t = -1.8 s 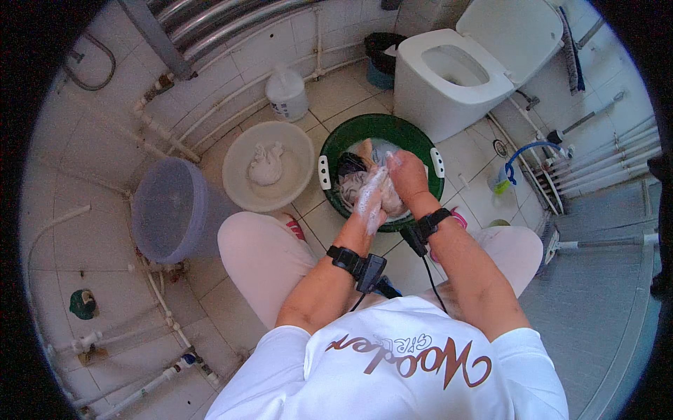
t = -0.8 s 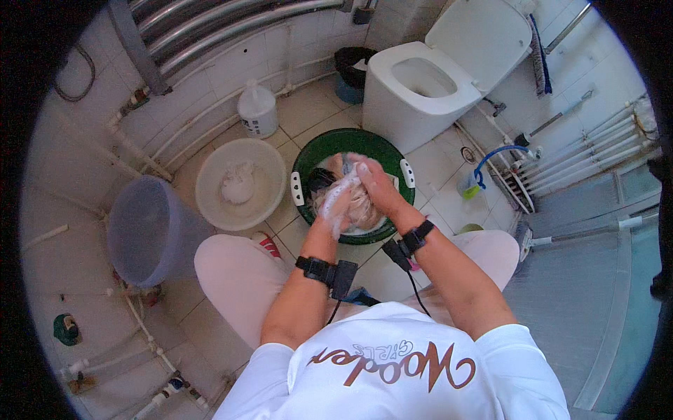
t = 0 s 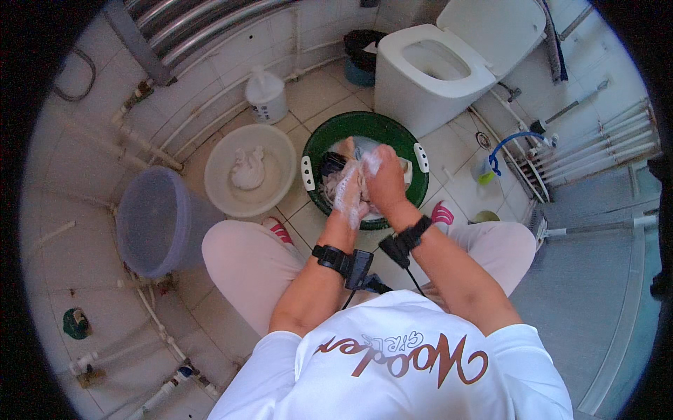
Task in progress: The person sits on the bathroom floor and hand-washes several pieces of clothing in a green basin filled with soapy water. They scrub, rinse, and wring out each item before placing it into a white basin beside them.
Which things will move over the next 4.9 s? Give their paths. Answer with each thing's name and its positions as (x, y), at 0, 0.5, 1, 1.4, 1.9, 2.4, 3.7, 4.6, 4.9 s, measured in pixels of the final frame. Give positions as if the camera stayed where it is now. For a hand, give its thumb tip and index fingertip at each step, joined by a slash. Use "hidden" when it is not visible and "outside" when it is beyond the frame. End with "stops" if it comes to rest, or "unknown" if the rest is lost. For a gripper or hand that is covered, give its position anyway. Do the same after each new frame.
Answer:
tan garment: (364, 184) (366, 190) (375, 189) (369, 172) (371, 169) (299, 138) (270, 178) stops
cream bra: (403, 168) (403, 168) (403, 168) (403, 168) (403, 168) (403, 168) (403, 168) (403, 168) (375, 169)
pink garment: hidden hidden hidden (379, 196) (379, 196) (379, 196) (379, 196) (362, 183) (351, 184)
left hand: (372, 171)/(373, 167) (356, 159)/(371, 156) (360, 153)/(373, 156) (361, 140)/(368, 147) (356, 146)/(369, 150) (343, 178)/(354, 181) (351, 192)/(356, 194) (358, 178)/(367, 173) (334, 171)/(335, 164)
right hand: (360, 167)/(364, 159) (366, 179)/(362, 157) (376, 182)/(372, 165) (377, 164)/(380, 158) (371, 178)/(372, 167) (307, 153)/(333, 113) (369, 213)/(378, 201) (366, 182)/(366, 185) (377, 178)/(384, 169)

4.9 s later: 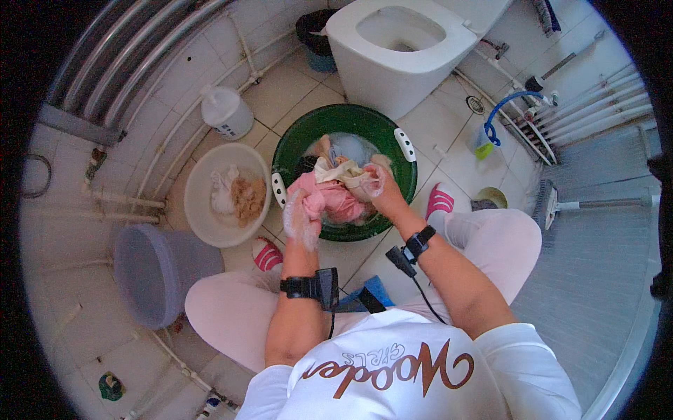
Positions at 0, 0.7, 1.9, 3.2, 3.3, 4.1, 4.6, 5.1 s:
cream bra: (349, 175) (373, 169) (369, 157) (341, 179) (344, 180) (334, 182) (343, 186) (356, 182)
pink garment: (326, 198) (325, 197) (336, 190) (306, 204) stops
left hand: (305, 188)/(305, 179) (284, 186)/(292, 180) (324, 191)/(322, 183) (334, 180)/(341, 167) (335, 181)/(348, 172) (342, 174)/(358, 165) (347, 173)/(357, 162) (336, 164)/(350, 155)
right hand: (355, 183)/(362, 169) (405, 163)/(400, 157) (363, 186)/(362, 168) (363, 179)/(365, 163) (362, 172)/(364, 155) (343, 174)/(353, 172) (343, 165)/(355, 166) (364, 138)/(355, 149)

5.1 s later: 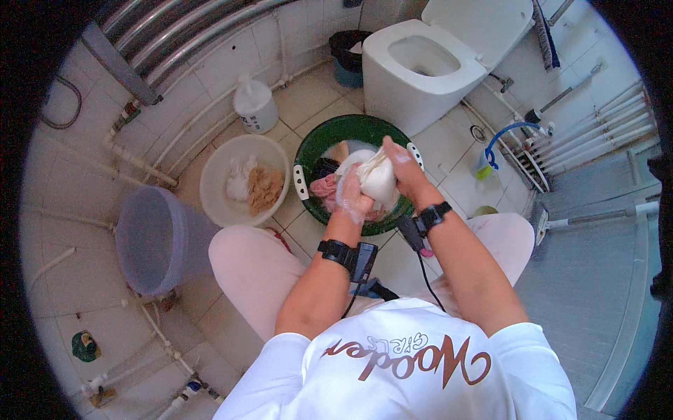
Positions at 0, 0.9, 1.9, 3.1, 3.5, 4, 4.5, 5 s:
cream bra: (375, 176) (372, 183) (360, 184) (348, 179) (365, 165) (377, 164) (369, 165) (367, 180)
left hand: (359, 160)/(370, 156) (347, 156)/(361, 153) (363, 183)/(376, 180) (362, 184)/(369, 178) (374, 177)/(373, 172) (342, 164)/(361, 161) (346, 166)/(350, 158) (363, 169)/(377, 163)
right hand: (387, 140)/(377, 149) (397, 184)/(390, 178) (358, 198)/(363, 190) (350, 181)/(359, 180) (384, 167)/(373, 164) (380, 182)/(375, 167) (383, 168)/(378, 154) (362, 164)/(370, 166)

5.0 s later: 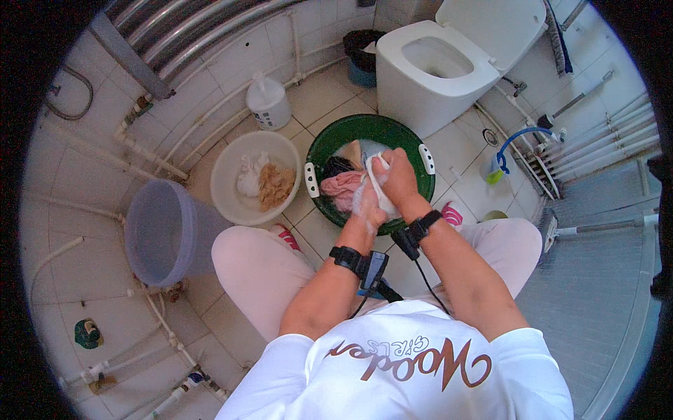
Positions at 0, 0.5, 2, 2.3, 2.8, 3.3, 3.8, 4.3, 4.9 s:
cream bra: (377, 181) (386, 177) (382, 175) (373, 170) (385, 174) (376, 177) (390, 183) (391, 190) (374, 182)
left hand: (374, 169)/(388, 164) (377, 163)/(396, 161) (379, 170)/(392, 164) (370, 173)/(385, 169) (372, 164)/(391, 162) (372, 165)/(386, 159) (376, 165)/(392, 161) (359, 168)/(388, 166) (372, 174)/(386, 170)
right hand: (373, 164)/(381, 166) (384, 151)/(393, 142) (385, 158)/(390, 163) (372, 176)/(378, 174) (397, 166)/(394, 155) (382, 155)/(390, 157) (406, 152)/(393, 158) (394, 167)/(392, 161) (375, 181)/(383, 175)

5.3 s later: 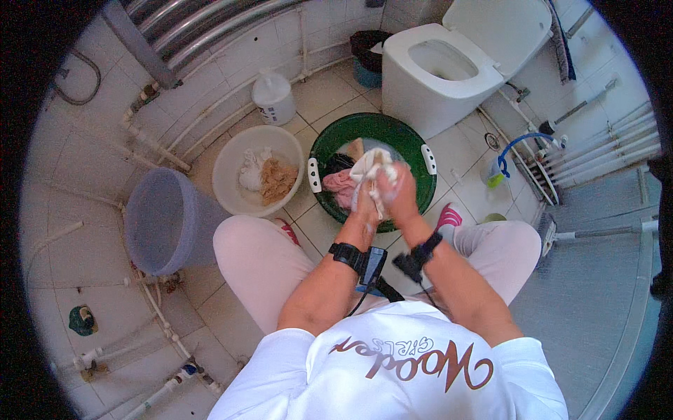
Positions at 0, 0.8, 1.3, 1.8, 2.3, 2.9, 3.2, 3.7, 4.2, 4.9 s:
cream bra: (374, 173) (384, 172) (373, 179) (376, 177) (379, 177) (409, 172) (395, 187) (379, 184) (399, 152) (382, 183)
left hand: (374, 167)/(388, 163) (365, 159)/(380, 154) (356, 192)/(359, 186) (359, 195)/(340, 177) (342, 160)/(339, 155) (367, 169)/(380, 178) (366, 152)/(380, 158) (384, 138)/(387, 131) (387, 160)/(403, 194) (373, 155)/(381, 164)
right hand: (379, 172)/(386, 170) (414, 170)/(398, 165) (426, 148)/(420, 138) (445, 125)/(433, 119) (462, 126)/(450, 120) (456, 108)/(440, 103) (447, 134)/(438, 127) (386, 166)/(386, 138) (409, 115)/(404, 101) (409, 185)/(407, 184)

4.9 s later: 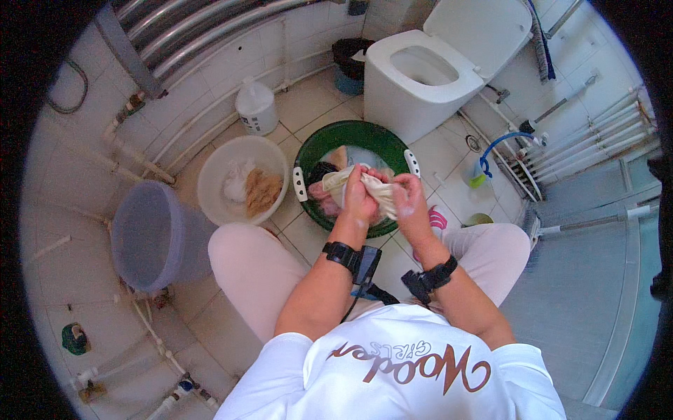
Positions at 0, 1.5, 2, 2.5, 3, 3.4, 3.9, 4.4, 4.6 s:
cream bra: (368, 189) (340, 177) (351, 187) (343, 179) (338, 183) (344, 186) (340, 177) (352, 186) (367, 185)
left hand: (358, 162)/(366, 170) (364, 167)/(369, 148) (372, 164)/(385, 150) (372, 163)/(385, 149) (366, 171)/(383, 156) (367, 166)/(378, 158) (363, 159)/(370, 166) (398, 188)/(397, 176) (401, 199)/(404, 187)
right hand: (395, 190)/(393, 189) (364, 176)/(369, 152) (373, 164)/(378, 141) (368, 165)/(375, 139) (363, 177)/(368, 150) (367, 173)/(375, 147) (405, 165)/(391, 164) (364, 190)/(367, 162) (383, 173)/(380, 169)

